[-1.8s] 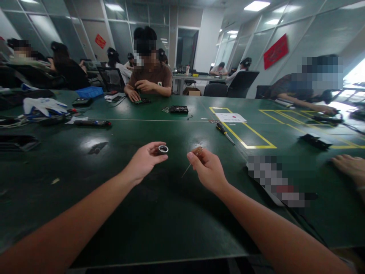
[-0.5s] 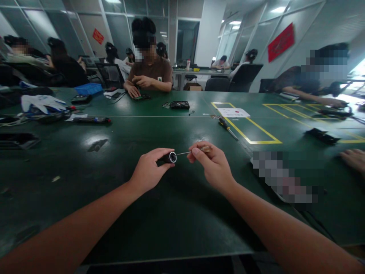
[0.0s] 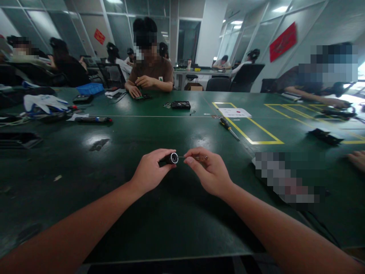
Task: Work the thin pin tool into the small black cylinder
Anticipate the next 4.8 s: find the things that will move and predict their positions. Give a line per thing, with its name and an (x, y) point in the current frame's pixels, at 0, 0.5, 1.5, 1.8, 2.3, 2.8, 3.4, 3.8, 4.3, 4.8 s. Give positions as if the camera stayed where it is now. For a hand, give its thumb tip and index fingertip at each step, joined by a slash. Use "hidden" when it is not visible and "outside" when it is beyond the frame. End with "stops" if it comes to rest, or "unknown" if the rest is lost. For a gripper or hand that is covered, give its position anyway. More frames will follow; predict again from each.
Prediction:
thin pin tool with amber handle: (192, 158) (194, 155) (193, 151) (192, 151) (188, 156) (188, 157) (189, 157) (187, 163) (186, 156) (189, 155)
left hand: (173, 164)/(176, 151) (172, 164)/(175, 151) (172, 166)/(174, 155) (171, 165)/(173, 155) (167, 161)/(169, 153) stops
right hand: (187, 159)/(185, 158) (191, 155)/(188, 155) (192, 147)/(190, 150) (191, 148)/(189, 150) (187, 160)/(183, 159) (186, 161)/(183, 160) (184, 159)/(183, 156) (184, 167)/(179, 167) (184, 159)/(182, 156) (189, 153)/(187, 153)

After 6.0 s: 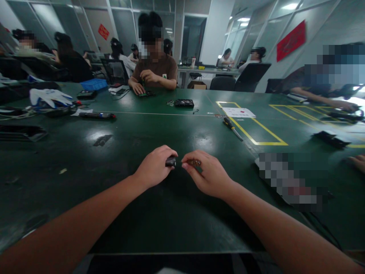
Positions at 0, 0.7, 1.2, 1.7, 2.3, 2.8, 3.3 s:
small black cylinder with silver rim: (171, 161) (171, 161) (171, 160) (170, 159) (171, 160) (168, 153) (169, 154)
thin pin tool with amber handle: (189, 162) (193, 158) (190, 162) (191, 161) (191, 161) (195, 154) (196, 152)
left hand: (172, 164)/(177, 159) (172, 165)/(176, 158) (173, 163)/(176, 158) (171, 163)/(175, 156) (172, 163)/(175, 157) (169, 157)/(172, 144) (173, 157)/(170, 149)
right hand: (184, 165)/(182, 164) (190, 160)/(188, 160) (186, 164)/(184, 164) (188, 163)/(185, 163) (187, 163)/(185, 163) (191, 155)/(189, 155) (193, 154)/(191, 155)

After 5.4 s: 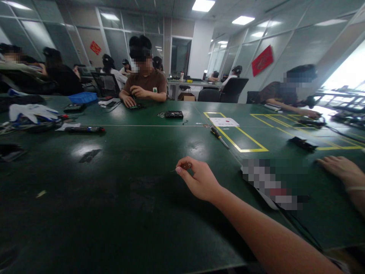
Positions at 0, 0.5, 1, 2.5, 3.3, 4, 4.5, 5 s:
small black cylinder with silver rim: hidden hidden (67, 162) (165, 169) (163, 167) (160, 163) stops
thin pin tool with amber handle: (182, 167) (182, 167) (187, 161) (185, 171) (184, 162) (179, 178) stops
right hand: (178, 168)/(177, 169) (178, 167)/(177, 169) (183, 161)/(183, 162) (180, 173)/(178, 174) (187, 153)/(186, 158) (176, 181)/(167, 180) (176, 184)/(168, 186) (176, 183)/(169, 187)

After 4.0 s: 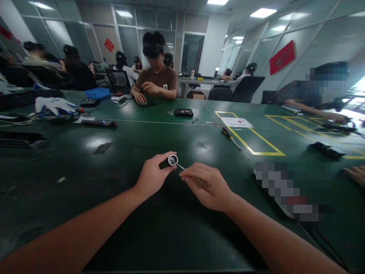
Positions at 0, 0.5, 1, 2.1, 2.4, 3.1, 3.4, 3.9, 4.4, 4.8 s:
thin pin tool with amber handle: (192, 176) (191, 178) (190, 177) (193, 172) (192, 171) (191, 162) (190, 166) (191, 170) (192, 174) (192, 166)
left hand: (175, 166)/(177, 154) (174, 165)/(176, 153) (173, 165)/(177, 154) (173, 164)/(177, 154) (171, 164)/(174, 155) (171, 164)/(169, 157) (170, 164)/(169, 157) (173, 167)/(174, 157) (174, 168)/(175, 166) (171, 166)/(175, 158)
right hand: (188, 179)/(180, 177) (189, 182)/(181, 184) (189, 181)/(182, 184) (188, 174)/(182, 174) (188, 170)/(180, 169) (192, 161)/(192, 162) (187, 166)/(189, 166) (187, 171)/(188, 170) (187, 176)/(184, 177) (189, 165)/(191, 166)

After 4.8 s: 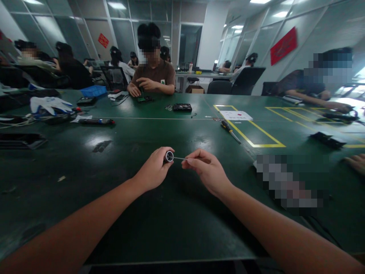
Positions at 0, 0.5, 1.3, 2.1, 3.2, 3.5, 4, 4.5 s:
left hand: (170, 161)/(174, 153) (169, 159)/(173, 154) (169, 158)/(173, 154) (169, 158)/(172, 154) (168, 156)/(171, 152) (165, 153)/(168, 151) stops
right hand: (187, 159)/(189, 160) (189, 156)/(191, 157) (189, 158)/(191, 159) (190, 157)/(191, 158) (187, 161)/(188, 160) (184, 162)/(179, 158) stops

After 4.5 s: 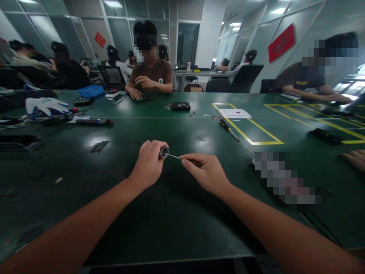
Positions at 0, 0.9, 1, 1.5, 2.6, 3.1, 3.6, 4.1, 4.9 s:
thin pin tool with amber handle: (185, 159) (185, 160) (185, 160) (184, 160) (185, 162) (191, 145) (185, 160) (184, 160) (183, 154)
right hand: (183, 161)/(177, 159) (184, 161)/(177, 160) (183, 162)/(177, 161) (183, 162)/(178, 162) (183, 163)/(177, 164) (189, 155)/(190, 152) (183, 162)/(178, 157) (182, 162)/(176, 159) (186, 154)/(181, 153)

